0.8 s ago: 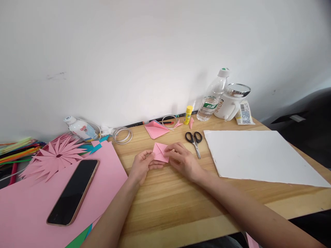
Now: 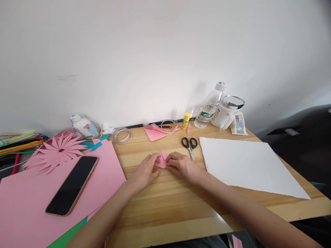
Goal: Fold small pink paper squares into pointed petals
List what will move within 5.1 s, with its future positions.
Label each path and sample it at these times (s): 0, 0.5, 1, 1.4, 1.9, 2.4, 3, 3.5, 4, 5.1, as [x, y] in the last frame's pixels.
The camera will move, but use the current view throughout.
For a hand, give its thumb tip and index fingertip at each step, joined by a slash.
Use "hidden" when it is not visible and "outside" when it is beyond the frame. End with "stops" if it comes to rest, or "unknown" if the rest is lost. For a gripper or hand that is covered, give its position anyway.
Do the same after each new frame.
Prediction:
left hand: [158, 171]/[163, 160] [162, 168]/[161, 163] [162, 178]/[169, 171] [164, 185]/[169, 172] [165, 185]/[167, 173] [163, 186]/[165, 172] [163, 187]/[165, 172] [164, 187]/[166, 174] [164, 189]/[165, 174] [165, 186]/[166, 173]
right hand: [167, 167]/[166, 170] [169, 168]/[167, 167] [169, 165]/[171, 170] [169, 165]/[170, 168] [169, 164]/[168, 167] [168, 163]/[165, 164] [169, 163]/[166, 163] [169, 162]/[166, 163] [169, 163]/[166, 164] [171, 162]/[170, 164]

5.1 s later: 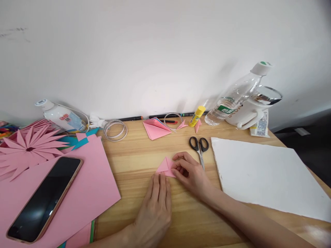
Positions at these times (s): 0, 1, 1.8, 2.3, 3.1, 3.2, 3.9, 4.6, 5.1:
small folded pink paper: [166, 167] [165, 168] [165, 168] [165, 169] [168, 167] [168, 167] [170, 169] [172, 171] [171, 178]
left hand: [167, 203]/[168, 183] [167, 202]/[168, 183] [167, 193]/[168, 178] [180, 216]/[177, 184] [170, 196]/[165, 172] [170, 197]/[166, 172] [169, 199]/[169, 174] [170, 227]/[170, 177] [166, 214]/[167, 189]
right hand: [176, 170]/[175, 173] [171, 174]/[165, 174] [172, 174]/[167, 173] [176, 174]/[176, 179] [176, 180]/[171, 184] [176, 179]/[173, 185] [185, 184]/[176, 189] [186, 174]/[177, 178] [174, 185]/[168, 188]

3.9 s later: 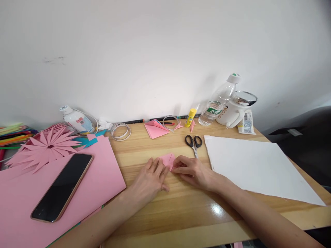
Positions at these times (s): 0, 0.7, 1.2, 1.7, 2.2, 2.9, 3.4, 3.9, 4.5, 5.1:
small folded pink paper: [168, 162] [170, 163] [169, 169] [168, 170] [172, 173] stops
left hand: [169, 188]/[168, 167] [170, 211]/[169, 169] [165, 198]/[166, 179] [169, 194]/[166, 182] [166, 181]/[171, 177] [169, 183]/[168, 179] [168, 181]/[167, 178] [167, 180]/[167, 179] [166, 180]/[171, 176] [168, 182]/[171, 181]
right hand: [181, 173]/[173, 177] [182, 164]/[174, 168] [172, 174]/[167, 177] [172, 168]/[170, 162] [173, 168]/[177, 166] [172, 168]/[168, 169] [173, 172]/[172, 173] [179, 172]/[174, 177] [178, 174]/[174, 180] [174, 167]/[166, 167]

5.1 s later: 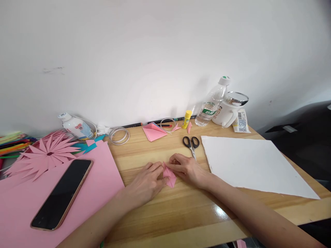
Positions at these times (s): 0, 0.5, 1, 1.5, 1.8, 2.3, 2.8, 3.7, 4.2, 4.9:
left hand: [167, 183]/[170, 183] [167, 183]/[171, 183] [167, 183]/[170, 183] [164, 184]/[169, 184] [163, 183]/[168, 184] [164, 184]/[168, 184] [164, 184]/[165, 184] [162, 184]/[167, 183] [163, 184]/[169, 180] [163, 177]/[169, 179]
right hand: [172, 169]/[166, 169] [172, 170]/[169, 170] [171, 171]/[164, 166] [173, 169]/[172, 171] [173, 169]/[172, 170] [177, 174]/[179, 179] [177, 172]/[178, 176] [171, 167]/[169, 170] [171, 168]/[164, 161] [173, 173]/[172, 172]

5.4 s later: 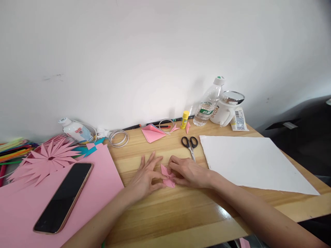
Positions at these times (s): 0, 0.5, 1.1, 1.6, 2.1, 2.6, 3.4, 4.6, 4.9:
small folded pink paper: [168, 177] [166, 174] [160, 171] [162, 173] [165, 174] [166, 177] stops
left hand: [163, 186]/[169, 179] [163, 176]/[168, 169] [161, 172]/[162, 167] [165, 174]/[162, 173] [166, 173]/[166, 178] [167, 174]/[164, 180] [167, 176]/[167, 181] [165, 175]/[162, 171] [165, 175]/[163, 174]
right hand: [173, 178]/[173, 175] [173, 169]/[170, 164] [171, 175]/[171, 172] [166, 175]/[170, 173] [168, 173]/[169, 167] [168, 175]/[167, 173] stops

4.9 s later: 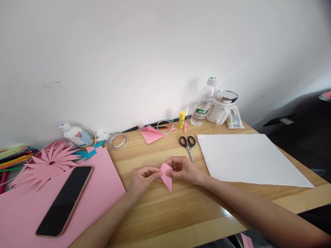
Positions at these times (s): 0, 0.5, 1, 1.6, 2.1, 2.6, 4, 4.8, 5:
left hand: [164, 174]/[162, 173] [164, 173]/[161, 170] [163, 173]/[161, 171] [166, 174]/[163, 182] [165, 174]/[163, 180] [161, 172]/[161, 172] [164, 171]/[164, 172] [161, 171]/[164, 171] [166, 174]/[169, 175]

